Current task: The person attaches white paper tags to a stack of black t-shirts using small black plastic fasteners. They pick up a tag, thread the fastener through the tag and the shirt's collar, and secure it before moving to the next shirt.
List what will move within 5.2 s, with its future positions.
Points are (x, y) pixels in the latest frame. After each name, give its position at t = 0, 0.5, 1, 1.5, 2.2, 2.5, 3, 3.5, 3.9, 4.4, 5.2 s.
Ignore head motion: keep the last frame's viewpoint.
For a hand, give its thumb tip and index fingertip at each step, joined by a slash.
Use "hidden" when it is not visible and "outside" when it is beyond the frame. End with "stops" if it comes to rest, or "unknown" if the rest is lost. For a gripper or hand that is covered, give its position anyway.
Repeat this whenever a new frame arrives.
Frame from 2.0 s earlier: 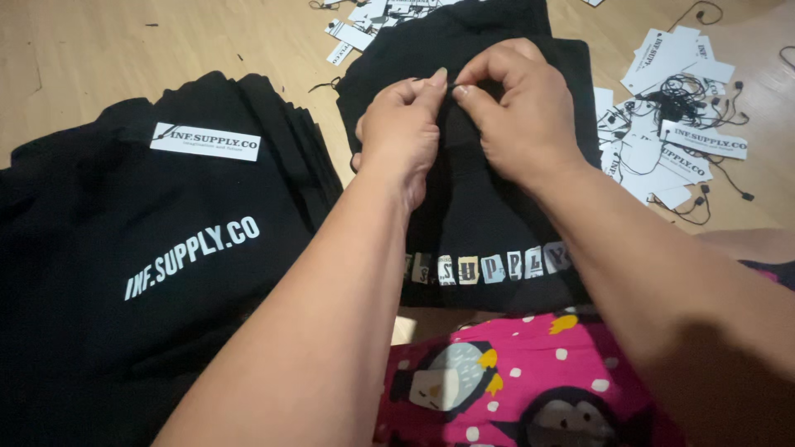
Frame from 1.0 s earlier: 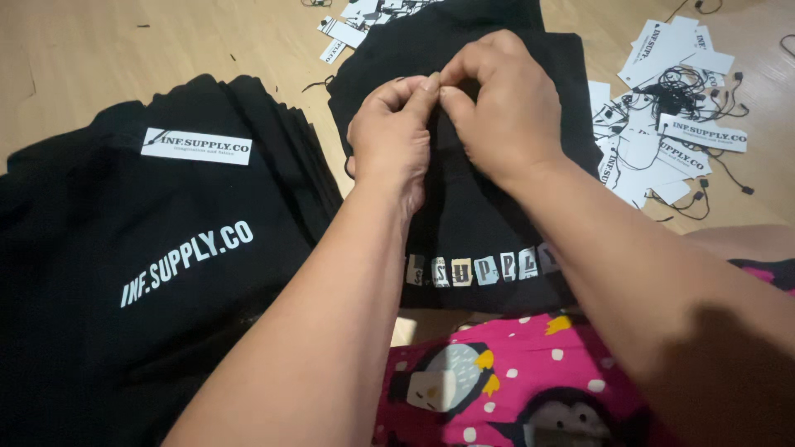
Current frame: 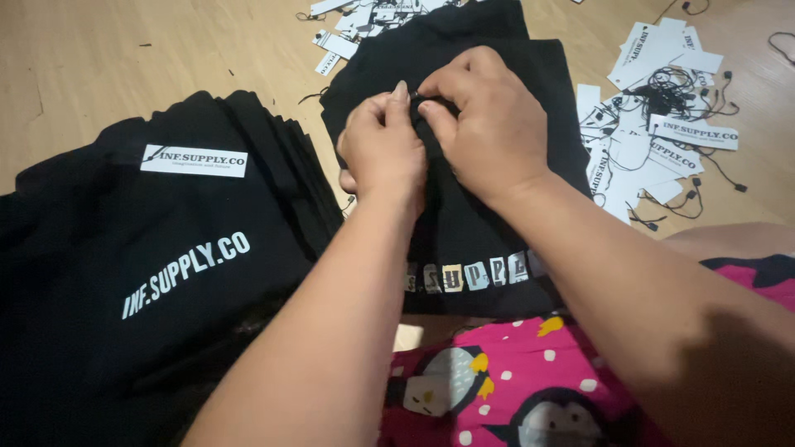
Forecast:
left hand: (396, 87)/(417, 115) (393, 87)/(399, 108) (398, 82)/(416, 78) (400, 79)/(414, 93) (403, 82)/(406, 103) (414, 66)/(427, 86) (403, 71)/(424, 93) (425, 81)/(428, 89) (397, 80)/(405, 85) (430, 99)/(437, 101) (443, 167)/(452, 161)
right hand: (430, 106)/(424, 96) (444, 104)/(446, 89) (435, 95)/(432, 89) (436, 101)/(437, 91) (432, 100)/(433, 94) (432, 80)/(426, 69) (447, 78)/(445, 80) (443, 77)/(443, 83) (461, 83)/(453, 91) (460, 118)/(460, 76) (451, 208)/(465, 209)

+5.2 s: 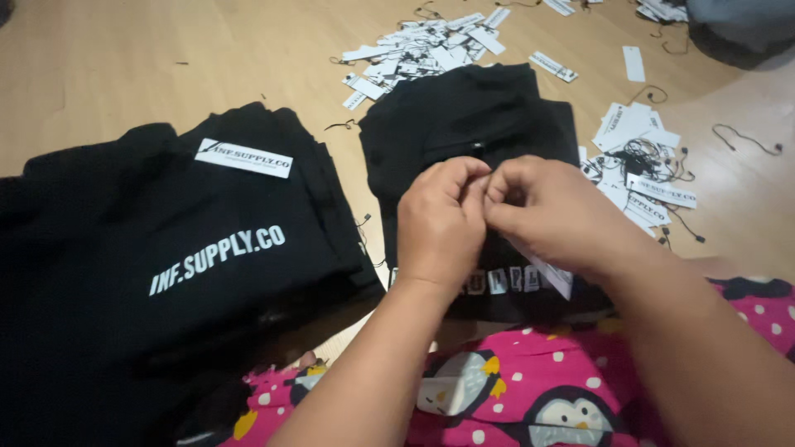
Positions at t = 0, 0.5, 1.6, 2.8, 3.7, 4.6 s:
white paper tag with black string fastener: (548, 269) (505, 262) (505, 229) (464, 227) hidden (492, 148)
left hand: (479, 179)/(488, 174) (478, 205)/(483, 203) (475, 189)/(484, 176) (486, 170)/(491, 171) (483, 154)/(491, 168) (486, 155)/(498, 168)
right hand: (484, 213)/(494, 217) (501, 233)/(494, 209) (526, 178)/(521, 175) (501, 173)/(493, 165) (497, 164)/(511, 141) (509, 159)/(512, 144)

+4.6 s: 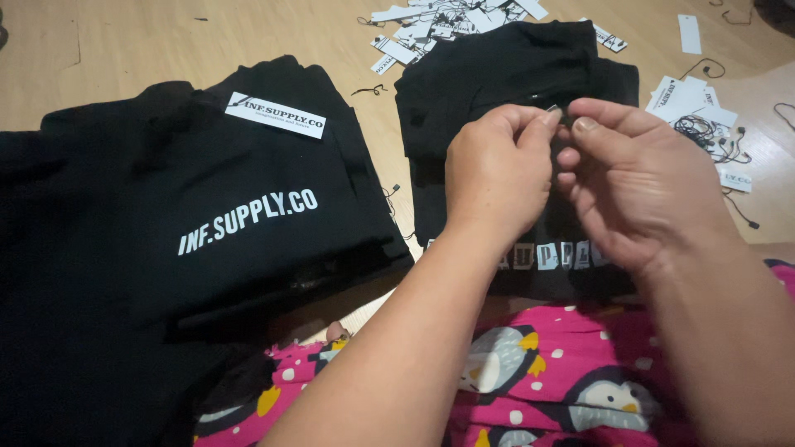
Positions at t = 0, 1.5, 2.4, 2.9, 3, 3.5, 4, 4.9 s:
white paper tag with black string fastener: (553, 110) (546, 113) (554, 121) (553, 129) (551, 129) (547, 138) (541, 142) (535, 145)
left hand: (548, 117)/(557, 133) (565, 123)/(560, 123) (563, 126)/(568, 150) (561, 151)/(549, 169) (563, 147)/(556, 161) (566, 156)/(568, 159) (559, 165)/(551, 161) (543, 160)/(545, 164)
right hand: (570, 123)/(575, 107) (565, 123)/(569, 112) (572, 138)/(578, 141) (571, 154)/(569, 162) (569, 153)/(565, 161) (571, 157)/(574, 157) (557, 166)/(560, 163) (547, 163)/(548, 162)

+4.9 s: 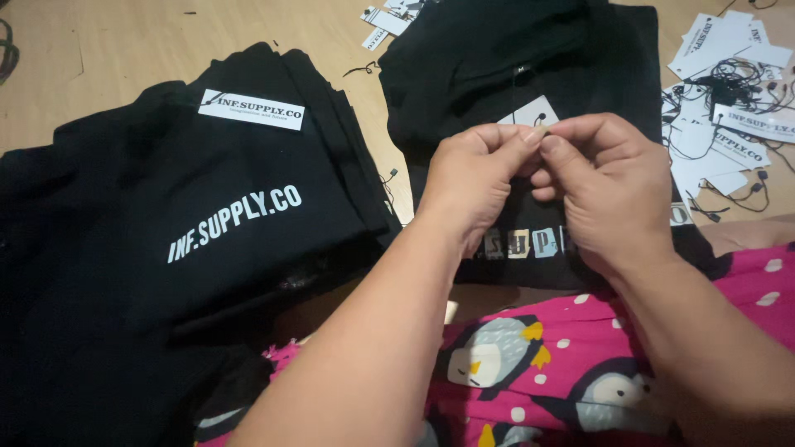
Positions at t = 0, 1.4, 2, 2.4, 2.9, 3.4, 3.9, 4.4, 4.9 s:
white paper tag with black string fastener: (529, 117) (527, 118) (529, 118) (528, 114) (528, 109) (526, 88) (530, 99) (535, 100) (535, 109)
left hand: (538, 133)/(544, 137) (528, 132)/(538, 144) (539, 128)/(549, 144) (541, 131)/(542, 128) (540, 129)/(545, 140) (545, 115)/(548, 109) (549, 116)/(550, 123) (548, 117)/(556, 126) (544, 122)/(540, 142)
right hand: (544, 136)/(545, 135) (541, 137)/(541, 134) (547, 137)/(546, 135) (545, 130)/(546, 122) (558, 135)/(561, 104) (542, 100)/(535, 86) (565, 115)/(555, 93) (564, 123)/(560, 124) (557, 129)/(555, 138)

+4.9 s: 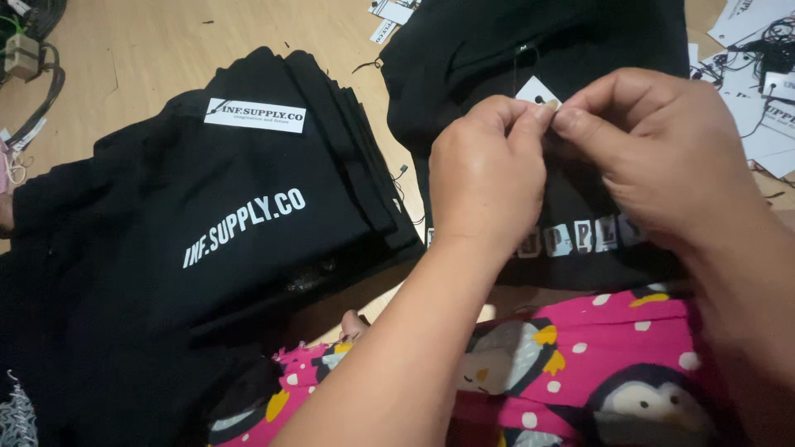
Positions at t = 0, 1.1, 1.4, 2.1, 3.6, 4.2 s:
left hand: (544, 108)/(544, 129) (546, 125)/(549, 143) (549, 126)/(558, 130) (538, 112)/(549, 126) (548, 109)/(554, 125) (551, 122)/(551, 128)

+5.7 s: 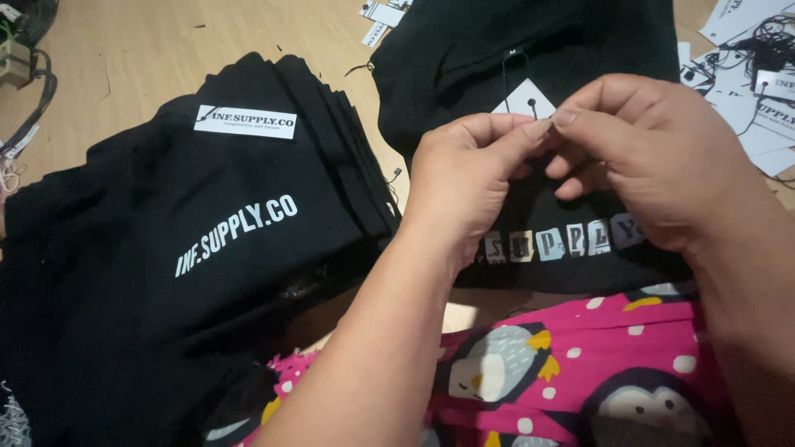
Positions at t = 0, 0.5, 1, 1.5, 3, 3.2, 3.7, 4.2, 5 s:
left hand: (544, 124)/(545, 128) (540, 117)/(547, 121) (540, 122)/(556, 130) (533, 109)/(550, 124) (544, 109)/(550, 111) (544, 100)/(554, 107) (547, 98)/(556, 103) (546, 105)/(554, 112) (551, 96)/(556, 108)
right hand: (552, 115)/(547, 133) (555, 115)/(557, 125) (551, 114)/(555, 123) (557, 106)/(557, 117) (561, 99)/(561, 111) (560, 97)/(559, 114) (562, 94)/(564, 108) (561, 94)/(562, 109) (570, 91)/(572, 103)

